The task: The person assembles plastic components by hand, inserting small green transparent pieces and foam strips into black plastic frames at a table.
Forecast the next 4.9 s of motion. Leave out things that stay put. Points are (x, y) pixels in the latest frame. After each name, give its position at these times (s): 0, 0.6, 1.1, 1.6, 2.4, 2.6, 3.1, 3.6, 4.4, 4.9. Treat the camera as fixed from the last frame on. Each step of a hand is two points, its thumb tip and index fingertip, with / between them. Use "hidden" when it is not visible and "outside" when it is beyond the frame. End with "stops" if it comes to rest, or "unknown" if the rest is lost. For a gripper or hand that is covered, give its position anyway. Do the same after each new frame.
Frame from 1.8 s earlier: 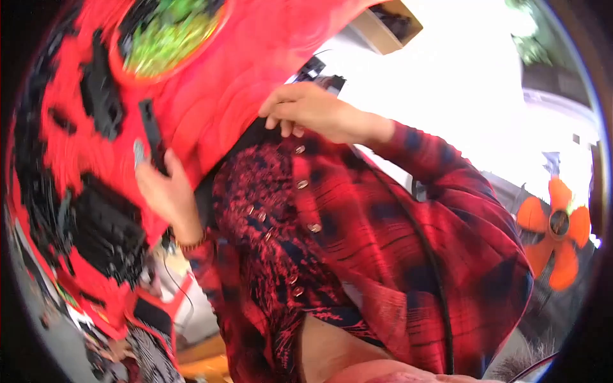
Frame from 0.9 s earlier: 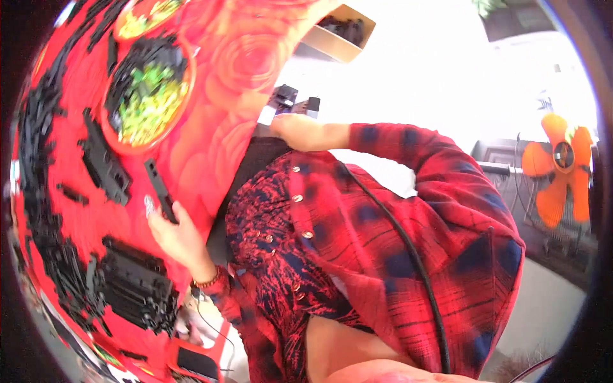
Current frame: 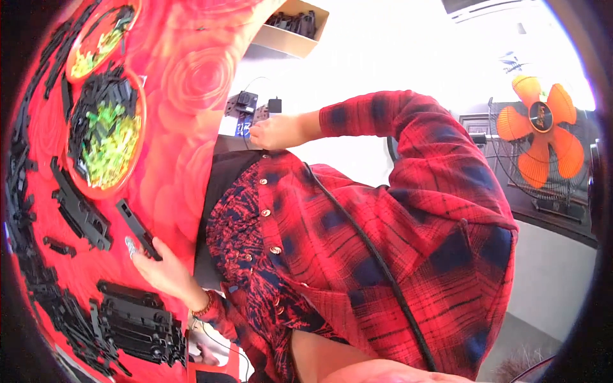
long black plastic frame: (140, 231) (140, 229) (138, 230) (161, 227) (156, 245) (157, 246) (149, 224) (148, 223) stops
small green transparent piece: hidden hidden hidden hidden hidden hidden hidden (112, 147) (135, 235) (142, 232)
left hand: (153, 239)/(135, 244) (152, 239)/(137, 245) (152, 238)/(136, 244) (152, 244)/(152, 215) (149, 265)/(145, 230) (148, 261)/(146, 229) (141, 239)/(143, 214) (144, 237)/(140, 210) (145, 232)/(143, 216) (145, 232)/(142, 219)
right hand: (264, 145)/(262, 140) (376, 42)/(376, 44) (244, 156)/(251, 151) (238, 176)/(223, 167) (170, 207)/(173, 209) (166, 209)/(147, 205) (118, 152)/(111, 152) (104, 155)/(101, 152) (128, 233)/(121, 230) (135, 231)/(130, 227)

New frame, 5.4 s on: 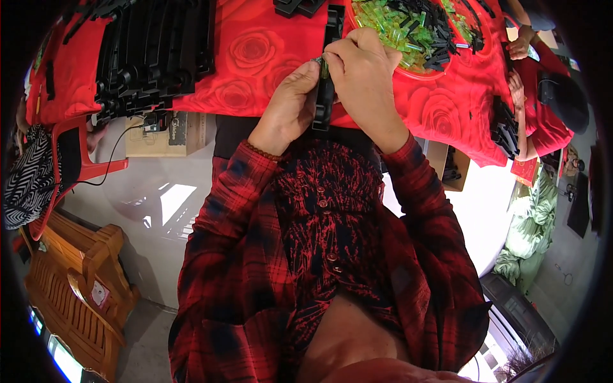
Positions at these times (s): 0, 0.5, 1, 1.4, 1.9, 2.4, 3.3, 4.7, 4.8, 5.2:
left hand: (311, 61)/(333, 63) (310, 61)/(330, 59) (309, 66)/(322, 53) (310, 71)/(319, 54) (311, 63)/(319, 51) (312, 65)/(329, 53) (313, 71)/(319, 53) (306, 70)/(320, 60) stops
right hand: (327, 56)/(330, 51) (343, 53)/(351, 39) (321, 64)/(339, 43) (316, 64)/(329, 48) (323, 59)/(333, 49) (321, 68)/(321, 53) (320, 67)/(333, 68) (326, 77)/(326, 52) (322, 86)/(327, 56) (324, 91)/(335, 56)

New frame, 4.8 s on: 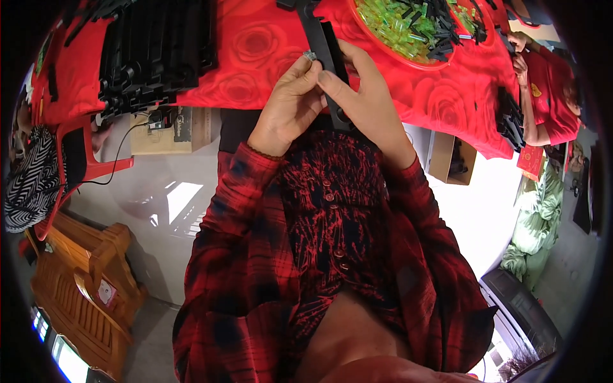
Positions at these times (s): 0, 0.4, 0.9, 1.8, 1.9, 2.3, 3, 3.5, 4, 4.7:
long black plastic frame: (328, 64) (327, 56) (309, 58) (305, 56) (306, 58) (306, 58) (313, 60) (300, 58) (295, 50) (307, 52)
left hand: (311, 63)/(326, 54) (316, 64)/(325, 51) (290, 54)/(309, 43) (281, 49)/(309, 44) (282, 49)/(310, 45) (285, 50)/(308, 44) (293, 52)/(310, 41) (282, 51)/(308, 48) (280, 48)/(307, 41) (287, 36)/(313, 40)
right hand: (326, 76)/(329, 47) (328, 82)/(338, 46) (313, 99)/(317, 55) (302, 78)/(304, 49) (304, 78)/(305, 49) (298, 82)/(305, 53) (306, 88)/(328, 39) (299, 93)/(305, 52) (283, 81)/(297, 44) (374, 43)/(365, 30)

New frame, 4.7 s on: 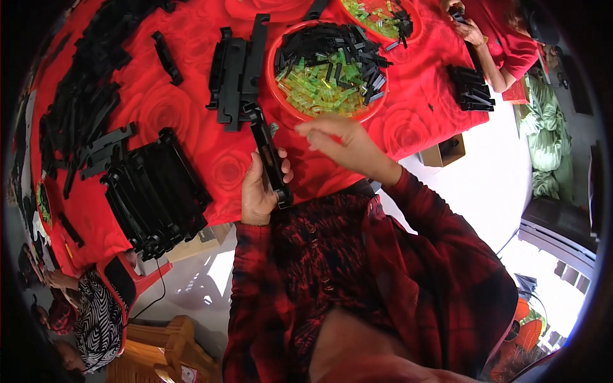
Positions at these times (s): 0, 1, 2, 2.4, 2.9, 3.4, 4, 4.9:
small black foam strip: hidden (315, 64) (285, 99) (282, 143) (282, 138) (284, 135) (285, 131) (292, 131)
left hand: (247, 152)/(268, 143) (261, 153)/(275, 137) (247, 158)/(272, 141) (270, 167)/(275, 156) (274, 174)/(281, 163) (277, 173)/(280, 166) (273, 169)/(280, 154) (281, 170)/(280, 144)
right hand: (312, 136)/(300, 128) (316, 68)/(315, 60) (297, 96)/(290, 94) (294, 133)/(283, 128) (293, 132)/(282, 122) (294, 130)/(285, 123) (297, 127)/(290, 126) (297, 131)/(284, 120)

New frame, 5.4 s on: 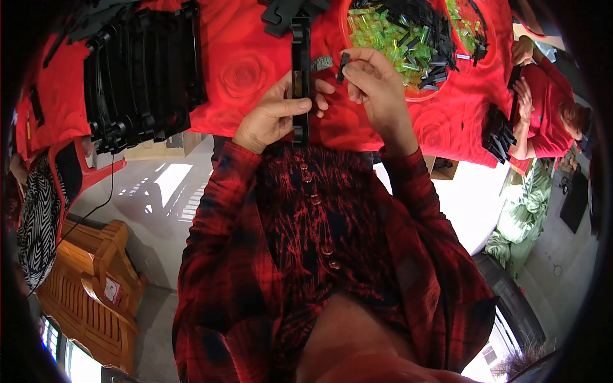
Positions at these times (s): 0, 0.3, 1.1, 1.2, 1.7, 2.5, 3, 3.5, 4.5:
long black plastic frame: (301, 81) (301, 82) (288, 75) (289, 79) (284, 102) (299, 112) (296, 111) (298, 117) (307, 115)
small green transparent piece: (298, 82) (299, 83) (284, 75) (284, 78) (280, 102) hidden hidden hidden (303, 110)
small black foam strip: (343, 67) (343, 69) (337, 80) (333, 88) (328, 101) hidden hidden hidden hidden
left hand: (308, 100)/(320, 77) (311, 104)/(322, 75) (314, 85)/(307, 68) (316, 87)/(307, 70) (306, 104)/(305, 96) (281, 108)/(300, 107) (279, 109)/(301, 113) (280, 109)/(300, 109) (291, 110)/(315, 104)
right hand: (350, 68)/(346, 57) (350, 68)/(341, 55) (347, 89)/(343, 58) (344, 95)/(339, 64) (343, 97)/(341, 88) (312, 138)/(316, 126) (314, 132)/(318, 125) (308, 140)/(314, 133) (316, 121)/(317, 116)

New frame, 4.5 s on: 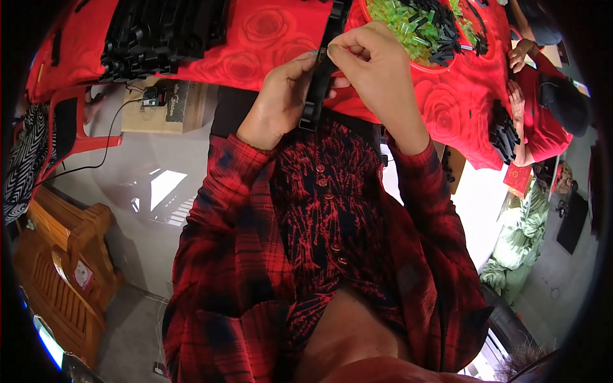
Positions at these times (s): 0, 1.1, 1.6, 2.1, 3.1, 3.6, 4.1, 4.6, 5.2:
long black plastic frame: (324, 63) (330, 67) (333, 66) (334, 71) (332, 65) (332, 67) (341, 66) stops
left hand: (308, 55)/(333, 54) (318, 62)/(341, 59) (299, 57)/(333, 59) (317, 57)/(344, 67) (331, 71)/(326, 77) (329, 70)/(332, 76) (335, 73)/(341, 79) stops
right hand: (337, 52)/(338, 50) (338, 50)/(340, 50) (343, 48)/(345, 49) (345, 50)/(348, 51) (344, 65)/(342, 59) (361, 62)/(359, 49) (366, 46)/(374, 32) (357, 46)/(357, 40) (358, 52)/(360, 40)

